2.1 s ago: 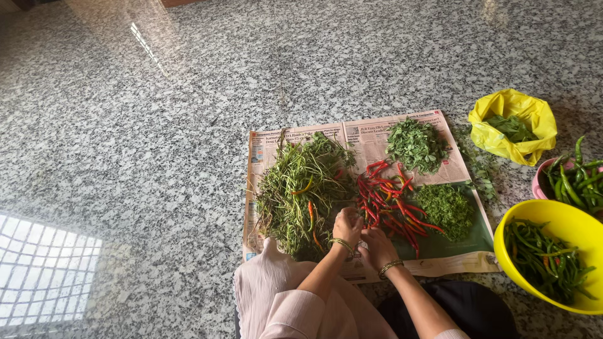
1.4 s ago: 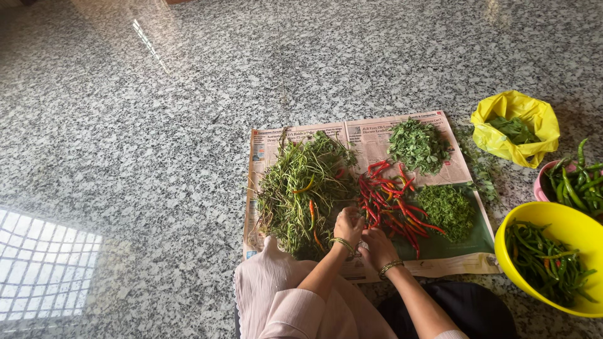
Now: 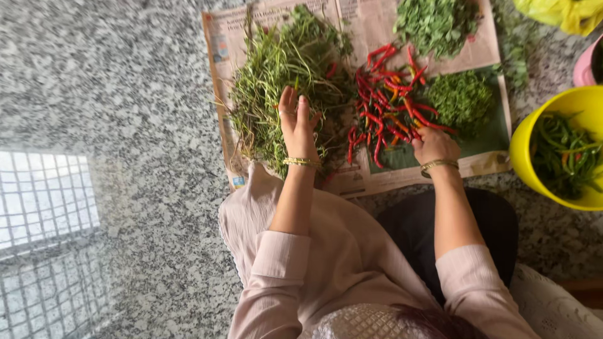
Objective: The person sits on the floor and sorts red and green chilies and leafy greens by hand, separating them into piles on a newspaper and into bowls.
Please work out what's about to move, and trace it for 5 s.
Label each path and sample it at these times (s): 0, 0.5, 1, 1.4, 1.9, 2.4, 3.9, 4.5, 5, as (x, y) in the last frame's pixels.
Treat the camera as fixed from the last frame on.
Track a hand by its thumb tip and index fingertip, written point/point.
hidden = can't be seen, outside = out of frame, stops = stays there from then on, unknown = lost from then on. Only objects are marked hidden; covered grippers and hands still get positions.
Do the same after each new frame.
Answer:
curved yellow-green chili: hidden (398, 64) (389, 76) (387, 70) (388, 61) (328, 74) (338, 60) (351, 57) (358, 62)
left hand: (302, 102)/(287, 88) (309, 90)/(295, 81) (316, 94)/(303, 84) (317, 98)/(305, 88) (337, 99)/(335, 89) (340, 94)/(339, 88) (350, 71)/(341, 68) (360, 74)/(356, 73) (361, 70)/(363, 77)
right hand: (414, 141)/(418, 137) (399, 95)/(397, 91) (389, 87)/(394, 82) (388, 72)/(390, 65) (394, 56)/(394, 56) (373, 82)/(367, 82) (391, 90)/(385, 86) (375, 92)/(379, 91) (363, 99)/(360, 100)

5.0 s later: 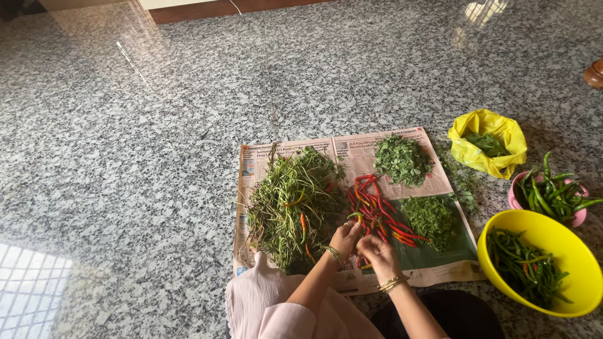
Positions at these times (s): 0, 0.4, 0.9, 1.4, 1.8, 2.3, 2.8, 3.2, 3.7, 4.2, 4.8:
curved yellow-green chili: (357, 216) (363, 218) (358, 223) (353, 227) (351, 220) (361, 230) (367, 234) (365, 230) (350, 221) stops
slender green chili: hidden hidden hidden hidden hidden hidden (380, 233) (376, 223) (366, 220) stops
left hand: (360, 222)/(362, 228) (364, 229)/(365, 228) (350, 222)/(358, 223) (365, 228)/(355, 230) (358, 218)/(348, 216) (374, 233)/(364, 242) (379, 241)/(370, 241) (376, 234)/(362, 244) (360, 223)/(358, 223) stops
right hand: (362, 243)/(360, 245) (367, 240)/(365, 237) (384, 229)/(380, 231) (363, 246)/(364, 244) (369, 237)/(372, 239) (389, 225)/(384, 237) (390, 224)/(385, 228) (391, 222)/(384, 232) (360, 240)/(360, 241) stops

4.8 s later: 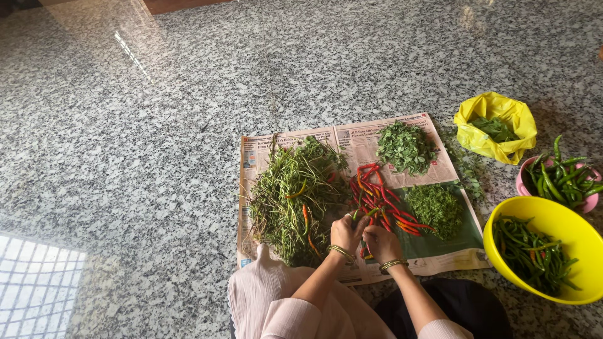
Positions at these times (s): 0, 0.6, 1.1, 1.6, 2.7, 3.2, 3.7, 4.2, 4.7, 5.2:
curved yellow-green chili: (356, 215) (358, 217) (360, 219) (362, 221) (351, 224) (359, 226) (363, 229) (372, 228) (391, 223) (465, 225)
slender green chili: (372, 212) (375, 214) (376, 217) (375, 218) hidden hidden hidden hidden hidden (457, 215)
left hand: (367, 217)/(362, 216) (369, 219)/(360, 220) (370, 221)/(363, 219) (368, 220)/(365, 215) (360, 214)/(353, 213) (370, 224)/(353, 213) (369, 226)/(357, 218) (374, 231)/(365, 220) (371, 224)/(361, 215) (363, 230)/(358, 223)
right hand: (365, 233)/(365, 232) (366, 234)/(367, 235) (366, 235)/(367, 234) (371, 223)/(370, 219) (361, 232)/(360, 222) (358, 243)/(363, 229) (360, 240)/(363, 235) (365, 236)/(362, 233) (384, 225)/(379, 223) (486, 220)/(471, 206)

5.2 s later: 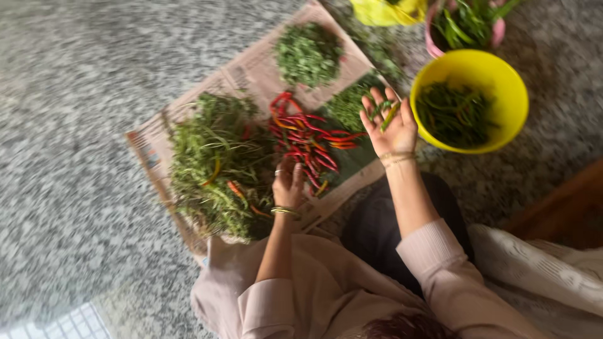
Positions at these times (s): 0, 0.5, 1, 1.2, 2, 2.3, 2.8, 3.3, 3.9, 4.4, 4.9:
pile of red chilies: (303, 139) (303, 139) (303, 139) (303, 139) (303, 139) (303, 139) (303, 139) (301, 171) (308, 165) (311, 158) (311, 158)
curved yellow-green chili: (390, 117) (410, 121) (430, 125) stops
orange chili: hidden hidden hidden hidden hidden hidden (323, 191) (245, 190) (252, 195) (255, 199) (281, 197)
short green chili: hidden hidden hidden hidden hidden hidden hidden hidden hidden (291, 175) (308, 166)
left hand: (299, 167)/(292, 161) (300, 181)/(293, 174) (256, 190)/(252, 184) (255, 192)/(252, 185) (292, 174)/(293, 177) (291, 180)/(294, 182) (319, 201)/(317, 210) (250, 200)/(255, 197) (257, 202)/(259, 199) (260, 202)/(258, 196) (289, 193)/(289, 191)
right hand: (407, 102)/(389, 93) (456, 101)/(479, 95) (324, 160)/(322, 153) (319, 173)/(323, 164) (305, 175)/(308, 169) (309, 176)/(313, 173) (316, 174)/(329, 179) (313, 197)/(310, 163) (318, 171)/(314, 160) (299, 176)/(294, 172) (318, 172)/(317, 171)

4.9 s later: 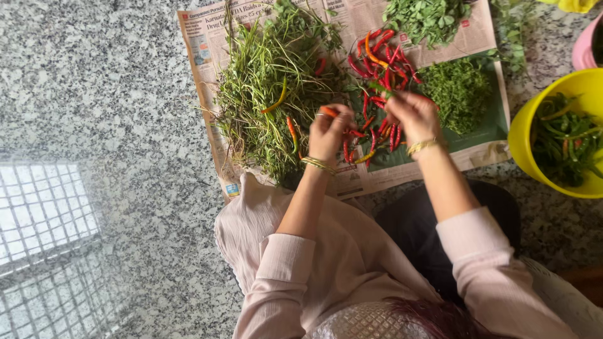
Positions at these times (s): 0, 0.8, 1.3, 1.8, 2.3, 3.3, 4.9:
orange chili: (329, 112) (376, 134) hidden hidden hidden (548, 134) (548, 134)
left hand: (345, 113)/(345, 111) (384, 141)/(376, 135) (374, 135)/(372, 146) (361, 129)/(364, 134) (365, 130)/(363, 108) (357, 170)/(355, 167) (365, 129)/(363, 126)
right hand: (390, 102)/(386, 100) (395, 130)/(395, 129) (394, 129)/(399, 134) (378, 121)/(386, 101) (417, 119)/(413, 122) (354, 135)/(353, 131) (371, 120)/(377, 118)

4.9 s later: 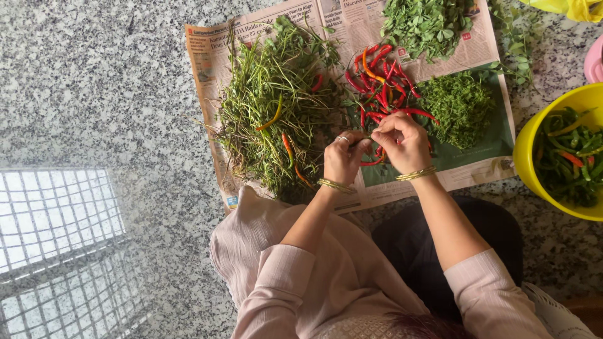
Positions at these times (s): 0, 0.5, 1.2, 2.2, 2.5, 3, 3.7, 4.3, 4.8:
pile of red chilies: (386, 94) (386, 94) (386, 94) (372, 104) (362, 102) (358, 110) (351, 120) (352, 117) (345, 114)
curved yellow chili: (274, 116) (274, 116) (274, 116) (299, 111) (303, 100) (303, 96) (305, 100) (308, 101) hidden
left hand: (368, 142)/(367, 139) (350, 133)/(355, 137) (351, 160)/(343, 132) (324, 139)/(319, 122) (325, 134)/(322, 118) (328, 130)/(323, 115) (329, 129)/(322, 113) (332, 130)/(325, 113) (323, 123)/(313, 104)
right hand: (374, 134)/(380, 132) (459, 103)/(461, 108) (417, 145)/(427, 127) (359, 150)/(362, 124) (389, 98)/(393, 81) (365, 105)/(365, 79) (373, 112)/(373, 93) (358, 153)/(371, 124) (371, 131)/(366, 128)

